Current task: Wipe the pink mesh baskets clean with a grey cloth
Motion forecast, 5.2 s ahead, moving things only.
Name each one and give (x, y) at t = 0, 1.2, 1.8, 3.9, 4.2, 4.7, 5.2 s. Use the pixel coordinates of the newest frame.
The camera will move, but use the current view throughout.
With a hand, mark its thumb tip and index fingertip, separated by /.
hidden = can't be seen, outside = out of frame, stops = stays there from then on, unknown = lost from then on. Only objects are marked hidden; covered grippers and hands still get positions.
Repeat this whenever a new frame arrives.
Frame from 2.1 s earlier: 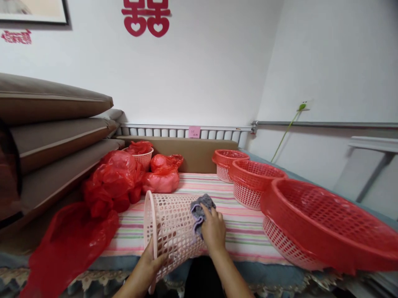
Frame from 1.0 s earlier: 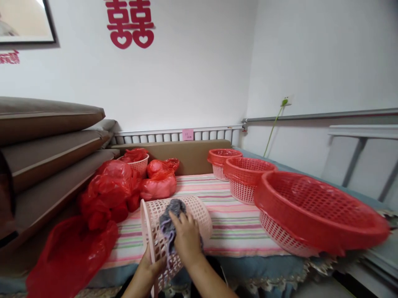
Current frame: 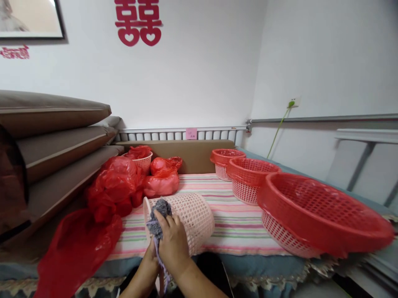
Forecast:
pink mesh basket: hidden (179, 227) (176, 233) (180, 232) (176, 236) (177, 238) (182, 237)
grey cloth: (159, 218) (162, 217) (206, 210) (164, 221) (202, 212) (207, 215) (180, 210)
right hand: (161, 233)/(155, 211) (169, 232)/(157, 212) (214, 218)/(207, 203) (173, 234)/(159, 216) (210, 219)/(201, 204) (215, 222)/(206, 206) (190, 215)/(178, 202)

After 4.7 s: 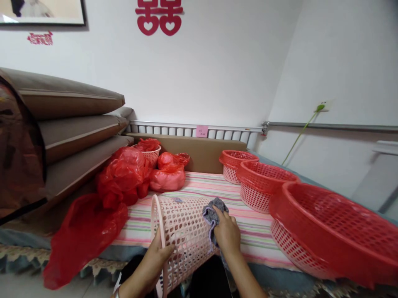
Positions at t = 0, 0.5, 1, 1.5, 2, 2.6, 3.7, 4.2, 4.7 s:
grey cloth: (214, 215) (187, 207) (170, 215) (207, 226) (192, 222) (191, 233) (199, 220) (216, 224) (195, 212)
left hand: (177, 240)/(169, 217) (178, 250)/(168, 224) (178, 253)/(173, 222) (179, 251)/(170, 224) (180, 251)/(172, 224) (181, 260)/(179, 232) (175, 246)/(164, 224) (179, 263)/(169, 232) (174, 255)/(164, 234)
right hand: (223, 223)/(214, 206) (197, 214)/(186, 198) (178, 232)/(166, 212) (219, 243)/(206, 220) (202, 236)/(192, 214) (205, 250)/(193, 223) (209, 230)/(199, 208) (229, 226)/(219, 209) (201, 206)/(191, 199)

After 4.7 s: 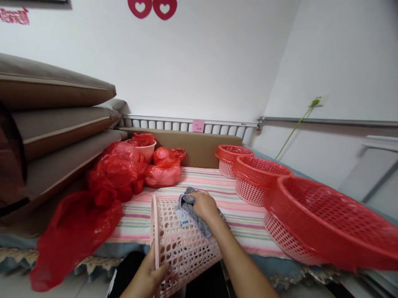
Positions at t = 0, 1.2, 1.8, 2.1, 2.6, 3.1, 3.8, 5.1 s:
pink mesh basket: (186, 238) (191, 234) (192, 234) (191, 233) (193, 234) (192, 231) (193, 230) (190, 232)
grey cloth: (192, 209) (211, 217) (171, 215) (167, 233) (166, 220) (173, 243) (179, 228) (213, 223)
left hand: (170, 255)/(160, 232) (174, 257)/(168, 227) (177, 252)/(173, 225) (172, 239)/(174, 230) (177, 249)/(176, 229) (172, 237)/(174, 227) (180, 246)/(177, 219) (177, 256)/(171, 228)
right hand: (198, 202)/(188, 196) (220, 212)/(210, 201) (178, 216)/(167, 205) (179, 243)/(165, 227) (172, 215)/(163, 204) (189, 271)/(169, 250) (195, 236)/(181, 208) (213, 219)/(212, 212)

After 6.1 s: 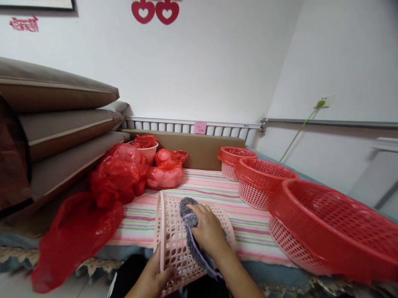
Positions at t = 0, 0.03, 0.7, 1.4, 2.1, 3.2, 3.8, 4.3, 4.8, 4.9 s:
pink mesh basket: (192, 237) (192, 237) (193, 236) (194, 238) (191, 243) (186, 226) (185, 228) stops
grey cloth: (192, 224) (191, 225) (192, 246) (189, 243) (221, 235) (175, 229) (222, 234) (171, 230) (215, 224) (219, 226)
left hand: (176, 261)/(175, 231) (176, 260)/(174, 231) (178, 258)/(173, 228) (179, 255)/(179, 228) (176, 254)/(175, 229) (181, 264)/(183, 243) (180, 260)/(181, 239) (181, 267)/(184, 247) (183, 270)/(189, 253) (183, 270)/(189, 249)
right hand: (200, 226)/(188, 205) (199, 227)/(185, 207) (206, 274)/(187, 250) (199, 272)/(183, 240) (226, 238)/(221, 218) (176, 254)/(166, 233) (226, 223)/(219, 210) (178, 249)/(167, 227) (218, 218)/(210, 205) (223, 219)/(215, 205)

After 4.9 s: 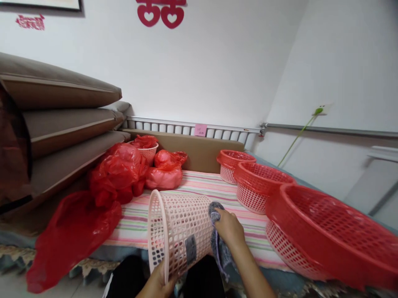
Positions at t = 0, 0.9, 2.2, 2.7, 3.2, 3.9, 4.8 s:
grey cloth: (217, 228) (169, 227) (172, 229) (219, 226) (214, 220) (185, 220) (171, 222)
left hand: (182, 271)/(187, 251) (176, 247)/(172, 222) (175, 252)/(174, 230) (175, 252)/(173, 227) (182, 258)/(183, 232) (179, 264)/(185, 239) (183, 267)/(187, 240)
right hand: (221, 221)/(214, 208) (174, 243)/(160, 225) (175, 250)/(162, 232) (226, 232)/(213, 212) (220, 222)/(208, 202) (190, 235)/(177, 214) (180, 234)/(166, 209)

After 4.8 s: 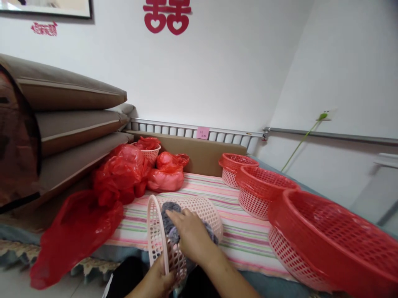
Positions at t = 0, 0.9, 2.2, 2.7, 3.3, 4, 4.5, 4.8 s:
pink mesh basket: (182, 233) (182, 232) (183, 233) (183, 234) (182, 233) (182, 233) (187, 223) (185, 222)
grey cloth: (173, 223) (218, 218) (218, 221) (170, 215) (220, 221) (182, 208) (217, 216) (213, 213)
left hand: (184, 268)/(188, 242) (179, 241)/(174, 216) (179, 248)/(167, 223) (180, 248)/(177, 223) (180, 251)/(175, 223) (179, 250)/(173, 218) (172, 242)/(176, 210) (175, 219)/(171, 201)
right hand: (181, 235)/(168, 210) (223, 220)/(213, 204) (225, 219)/(214, 204) (173, 231)/(161, 209) (224, 215)/(217, 204) (189, 216)/(177, 203) (221, 212)/(215, 201) (216, 211)/(210, 200)

